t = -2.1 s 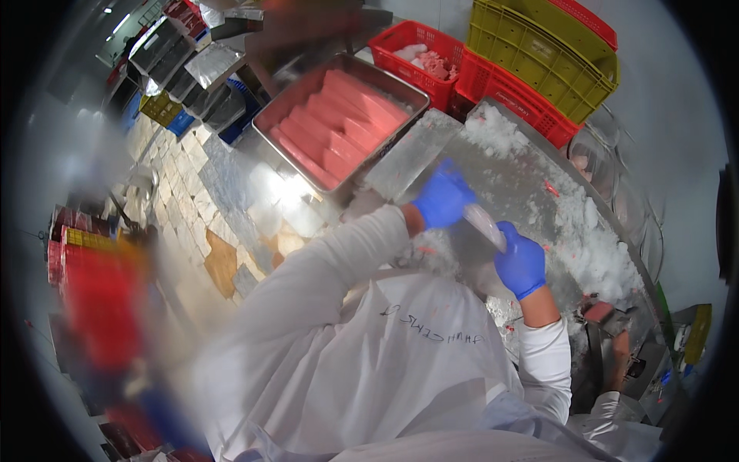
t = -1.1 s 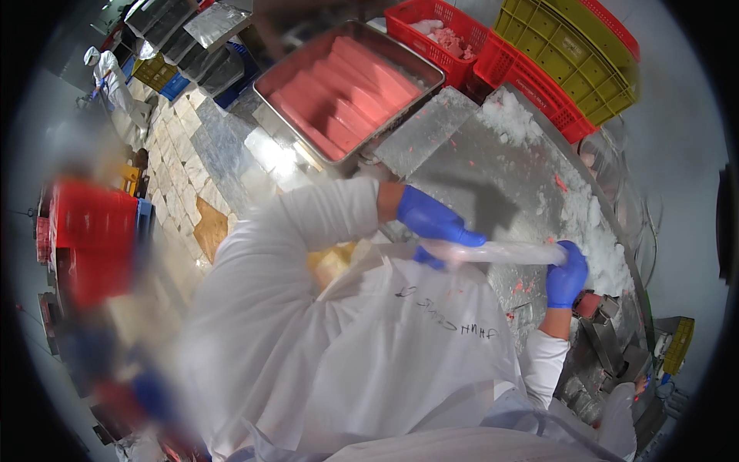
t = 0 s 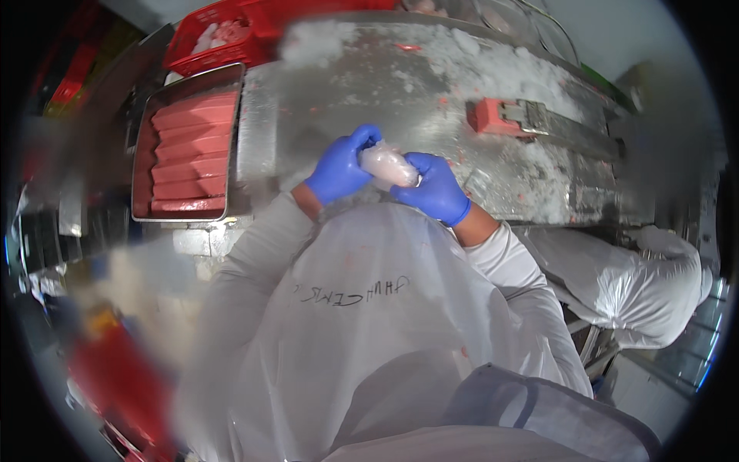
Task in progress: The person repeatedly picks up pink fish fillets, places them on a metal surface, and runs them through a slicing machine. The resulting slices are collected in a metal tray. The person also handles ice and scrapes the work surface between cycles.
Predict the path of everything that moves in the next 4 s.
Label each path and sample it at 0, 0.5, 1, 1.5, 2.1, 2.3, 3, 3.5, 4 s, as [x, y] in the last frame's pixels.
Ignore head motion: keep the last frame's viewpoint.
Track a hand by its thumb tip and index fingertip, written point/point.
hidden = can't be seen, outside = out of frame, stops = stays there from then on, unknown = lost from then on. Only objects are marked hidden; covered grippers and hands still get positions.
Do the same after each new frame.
clear plastic sleeve: [389, 166] [605, 127] hidden hidden hidden hidden hidden hidden hidden
long pink fish block: [494, 117] [494, 117] [494, 117] [498, 131] [502, 149] [498, 147] [380, 147] [371, 150] [369, 148]
left hand: [384, 164]/[379, 144] [450, 150]/[455, 136] [474, 134]/[473, 130] [524, 121]/[511, 113] [523, 126]/[518, 134] [501, 127]/[493, 133] [366, 142]/[359, 114] [354, 155]/[347, 120] [347, 160]/[340, 123]
right hand: [391, 199]/[386, 171] [593, 135]/[614, 118] [527, 143]/[521, 141] [538, 147]/[524, 143] [525, 138]/[515, 129] [504, 134]/[491, 127] [479, 127]/[471, 126] [473, 147]/[467, 158] [488, 154]/[486, 152]

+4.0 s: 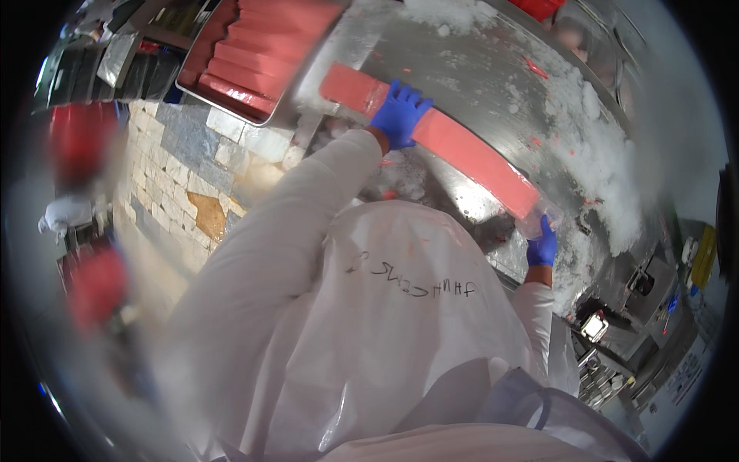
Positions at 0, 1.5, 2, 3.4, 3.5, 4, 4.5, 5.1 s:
long pink fish block: [441, 134] [239, 82] stops
clear plastic sleeve: [533, 219] [532, 126] [420, 140] [349, 121] [330, 121] [359, 156] [383, 136] [579, 218]
left hand: [415, 141]/[429, 101] [439, 151]/[443, 138] [397, 124]/[409, 108] [230, 178]/[288, 185] [289, 151]/[304, 126] [363, 134]/[384, 148] [371, 141]/[369, 107] [401, 169]/[404, 164]
right hand: [544, 217]/[543, 212] [579, 142]/[567, 116] [431, 166]/[423, 141] [442, 163]/[438, 143] [405, 184]/[398, 155] [353, 175]/[366, 102] [386, 173]/[383, 147] [545, 224]/[598, 226]

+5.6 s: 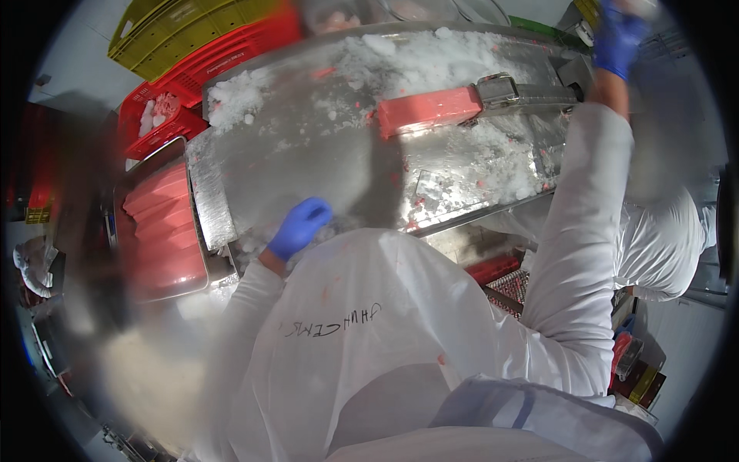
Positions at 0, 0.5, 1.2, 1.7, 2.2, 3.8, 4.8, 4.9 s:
long pink fish block: [427, 111] [427, 111] [438, 106] [389, 112] [336, 148] [165, 250] stops
clear plastic sleeve: hidden hidden hidden hidden [430, 137] [302, 157] [294, 205] [311, 210]
left hand: [326, 217]/[327, 212] [376, 125]/[374, 123] [429, 140]/[426, 143] [337, 177]/[347, 172] [305, 196]/[299, 158] [238, 215]/[235, 199] [255, 246]/[257, 251] [262, 267]/[267, 271]
right hand: [599, 10]/[607, 16] [425, 165]/[416, 160] [431, 151]/[422, 147] [355, 188]/[351, 196] [448, 119]/[449, 119] [384, 151]/[360, 113] [348, 181]/[341, 166] [365, 166]/[363, 154]

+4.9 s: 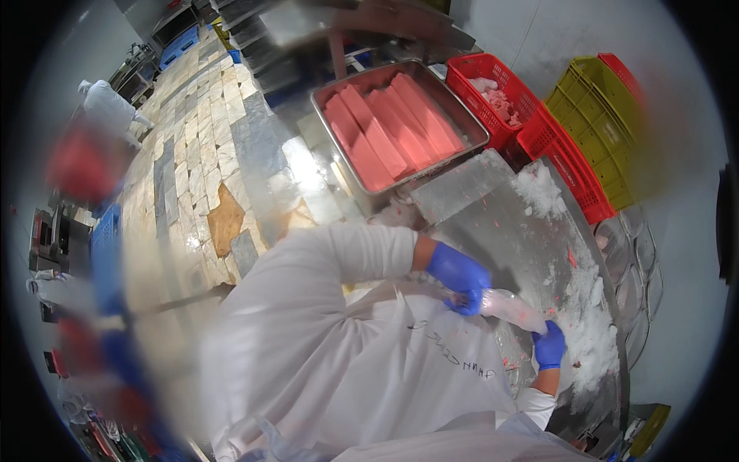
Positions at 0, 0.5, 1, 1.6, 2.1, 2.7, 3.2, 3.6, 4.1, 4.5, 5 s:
clear plastic sleeve: [510, 308] [496, 299] [513, 300] [511, 307] [547, 349] hidden hidden hidden hidden hidden hidden
long pink fish block: hidden [564, 386] [564, 386] [564, 386] [564, 386] [564, 386] [564, 386] [564, 386] [566, 396] [576, 366] [561, 362]
flat metal scraper: [562, 356] [562, 356] [562, 356] [562, 356] [562, 356] [561, 359] [511, 341] [505, 375] stops
left hand: [481, 290]/[477, 295] [466, 283]/[447, 285] [511, 296]/[509, 288] [510, 302]/[520, 290] [511, 339]/[527, 330] [495, 328]/[499, 324] [493, 327]/[495, 322] [510, 337]/[512, 330] [553, 351]/[551, 347] [586, 336]/[583, 329] [568, 364]/[559, 359]
right hand: [534, 331]/[540, 326] [548, 317]/[558, 311] [543, 324]/[537, 286] [498, 325]/[507, 312] [535, 363]/[564, 351] [552, 365]/[567, 361] [508, 351]/[522, 338] [518, 383]/[519, 377] [550, 403]/[551, 388] [543, 389]/[540, 380] [553, 378]/[552, 371]

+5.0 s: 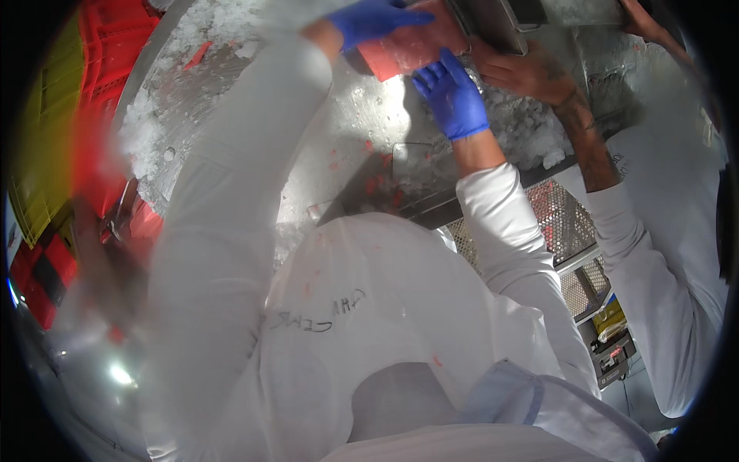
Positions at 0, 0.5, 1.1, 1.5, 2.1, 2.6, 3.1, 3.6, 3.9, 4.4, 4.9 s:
long pink fish block: [413, 42] [368, 94] [344, 142] [364, 132] [401, 96] [327, 137] [288, 147] [250, 172] [192, 227] [197, 276] [197, 276]
clear plastic sleeve: hidden hidden hidden hidden hidden [373, 91] [331, 117] [295, 195] [223, 273] [214, 240] [95, 267]
left hand: [426, 18]/[414, 26] [375, 82]/[380, 75] [325, 150]/[326, 127] [332, 144]/[336, 124] [324, 148]/[327, 130] [229, 229]/[219, 197] [238, 224]/[211, 204] [270, 234]/[220, 222] [212, 257]/[189, 251] [204, 251]/[196, 240] [266, 348]/[235, 379]
right hand: [449, 61]/[436, 48] [379, 96]/[369, 75] [343, 159]/[330, 138] [354, 150]/[336, 130] [343, 158]/[327, 139] [278, 230]/[282, 216] [343, 104]/[352, 82] [285, 164]/[283, 156] [239, 301]/[238, 298] [299, 320]/[241, 217] [221, 284]/[170, 252]

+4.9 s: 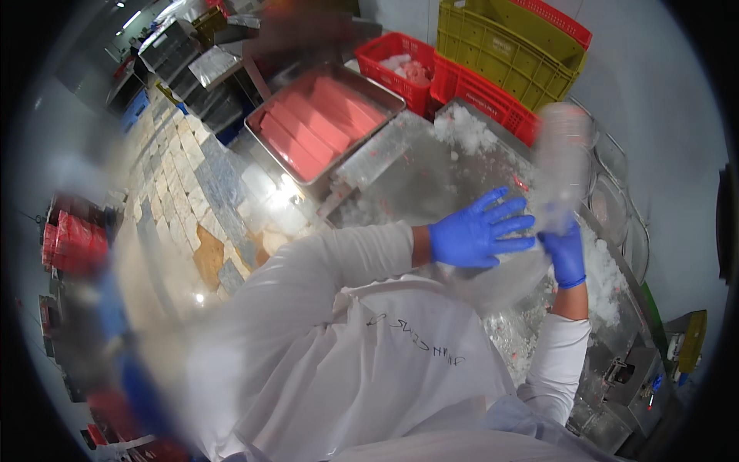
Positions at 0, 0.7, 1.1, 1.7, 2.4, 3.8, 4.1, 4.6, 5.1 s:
clear plastic sleeve: [559, 173] [466, 229] [403, 156] [423, 210] [443, 211] hidden hidden hidden hidden
long pink fish block: hidden hidden hidden [545, 269] [545, 269] [545, 269] [545, 269] [545, 269] [563, 278]
flat metal scraper: hidden hidden hidden hidden hidden [441, 285] [474, 303] hidden hidden
left hand: [506, 255]/[532, 239] [405, 238]/[397, 240] [374, 112]/[384, 119] [411, 183]/[414, 174] [433, 210]/[444, 193] [401, 232]/[407, 230] [431, 255]/[433, 251] [525, 260]/[527, 254] [520, 304]/[522, 294]
right hand: [540, 235]/[546, 211] [533, 235]/[531, 229] [464, 236]/[470, 220] [435, 193]/[445, 172] [430, 235]/[437, 218] [431, 289]/[445, 278] [469, 314]/[481, 299] [528, 313]/[530, 309] [542, 305]/[543, 296]

